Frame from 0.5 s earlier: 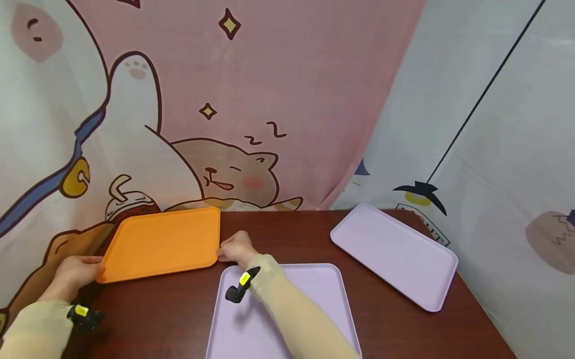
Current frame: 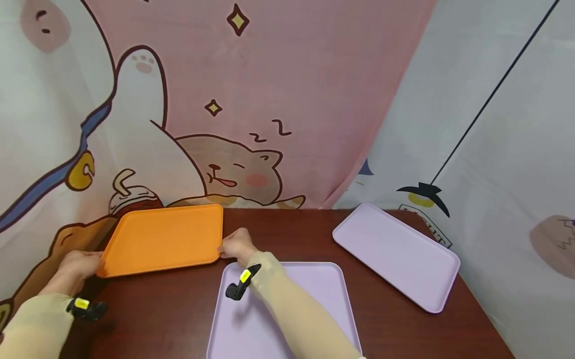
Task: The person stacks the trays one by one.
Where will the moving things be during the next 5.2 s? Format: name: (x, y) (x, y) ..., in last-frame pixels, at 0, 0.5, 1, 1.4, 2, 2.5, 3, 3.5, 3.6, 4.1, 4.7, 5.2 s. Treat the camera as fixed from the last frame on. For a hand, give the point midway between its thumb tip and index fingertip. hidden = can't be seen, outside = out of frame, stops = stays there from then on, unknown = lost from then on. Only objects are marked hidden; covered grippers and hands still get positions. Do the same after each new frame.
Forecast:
orange tray: (167, 238) (170, 237) (177, 233) (188, 230) (207, 230) (224, 234) (237, 241) (247, 249) (248, 250) (258, 257) (268, 264) (272, 269)
right hand: (225, 248) (231, 244) (240, 242) (254, 240) (275, 243) (296, 253) (311, 262) (326, 274) (328, 275) (338, 283) (348, 292) (354, 299)

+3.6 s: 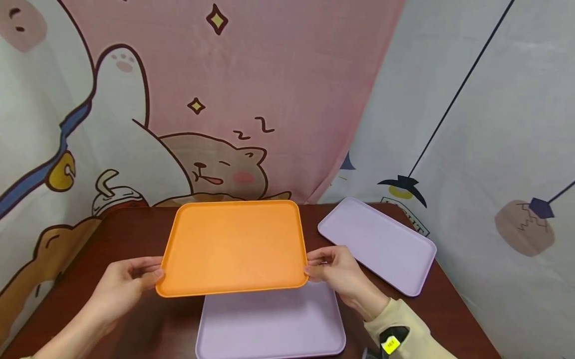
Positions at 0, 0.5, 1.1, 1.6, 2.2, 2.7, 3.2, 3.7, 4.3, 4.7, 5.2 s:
orange tray: (234, 245) (244, 251) (254, 258) (258, 262) (263, 268) (265, 272) (267, 277) (268, 282) (269, 287) (268, 291) (269, 294)
left hand: (170, 268) (180, 273) (189, 278) (192, 282) (197, 289) (201, 293) (203, 297) (206, 303) (206, 310) (206, 313) (207, 317)
right hand: (311, 265) (321, 272) (331, 280) (336, 286) (340, 294) (342, 297) (344, 304) (345, 310) (346, 315) stops

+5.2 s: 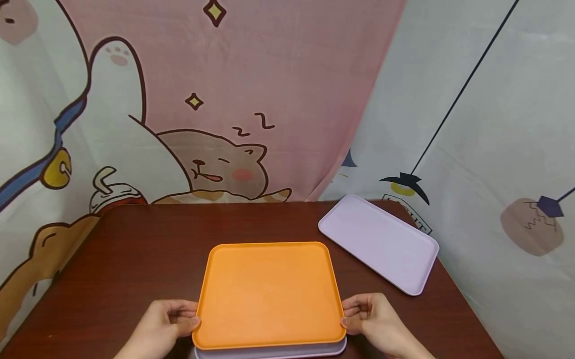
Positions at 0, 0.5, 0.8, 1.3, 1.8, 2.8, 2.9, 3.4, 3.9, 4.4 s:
left hand: (206, 317) (206, 322) (206, 324) (207, 326) (207, 328) (205, 303) (207, 300) (224, 280) (248, 254) (273, 235)
right hand: (348, 319) (348, 323) (347, 324) (348, 328) (350, 331) (360, 322) (362, 321) (369, 315) (387, 304) (411, 291)

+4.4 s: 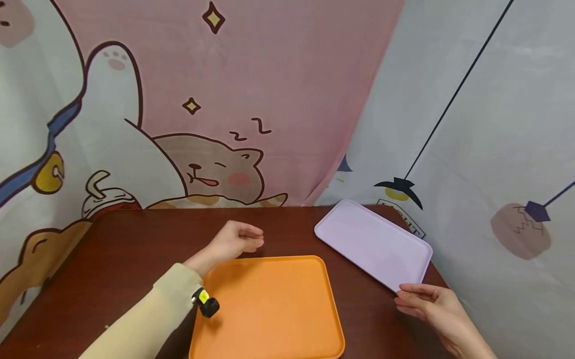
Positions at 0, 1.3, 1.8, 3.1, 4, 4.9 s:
left hand: (270, 239) (314, 222) (324, 223) (323, 226) (320, 231) (320, 233)
right hand: (406, 294) (433, 290) (430, 287) (426, 287) (426, 287) (437, 281)

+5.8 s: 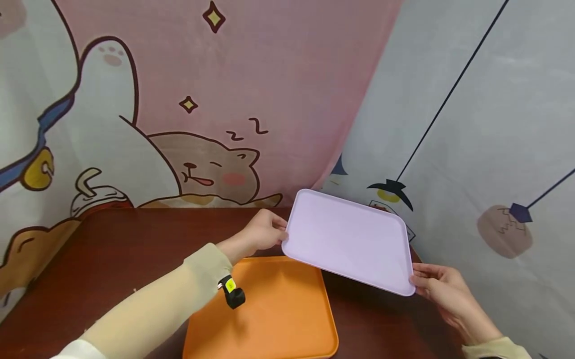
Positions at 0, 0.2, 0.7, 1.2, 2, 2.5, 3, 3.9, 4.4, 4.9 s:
lavender tray: (349, 239) (345, 240) (333, 239) (320, 241) (304, 243) (297, 245) (287, 250) (271, 260) (267, 268) (266, 273)
left hand: (295, 235) (290, 236) (276, 240) (261, 245) (242, 252) (234, 258) (221, 268) (206, 282) (201, 290) (201, 298)
right hand: (417, 274) (415, 273) (406, 270) (394, 269) (379, 266) (374, 266) (365, 270) (351, 277) (346, 284) (345, 288)

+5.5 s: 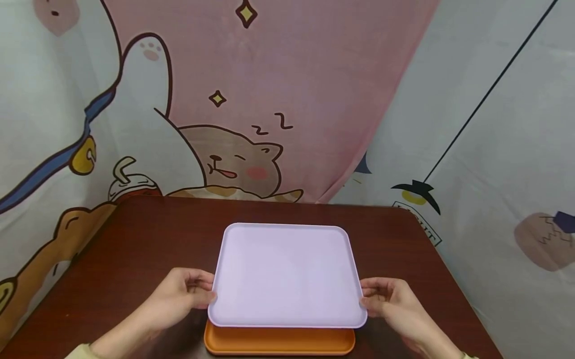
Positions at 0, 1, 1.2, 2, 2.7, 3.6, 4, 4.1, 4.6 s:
lavender tray: (286, 273) (285, 281) (284, 284) (283, 288) (281, 292) (280, 294) (279, 295) (279, 295) hidden
left hand: (224, 293) (221, 304) (221, 306) (220, 310) (218, 313) (217, 315) stops
right hand: (366, 294) (364, 303) (363, 305) (361, 311) (358, 315) stops

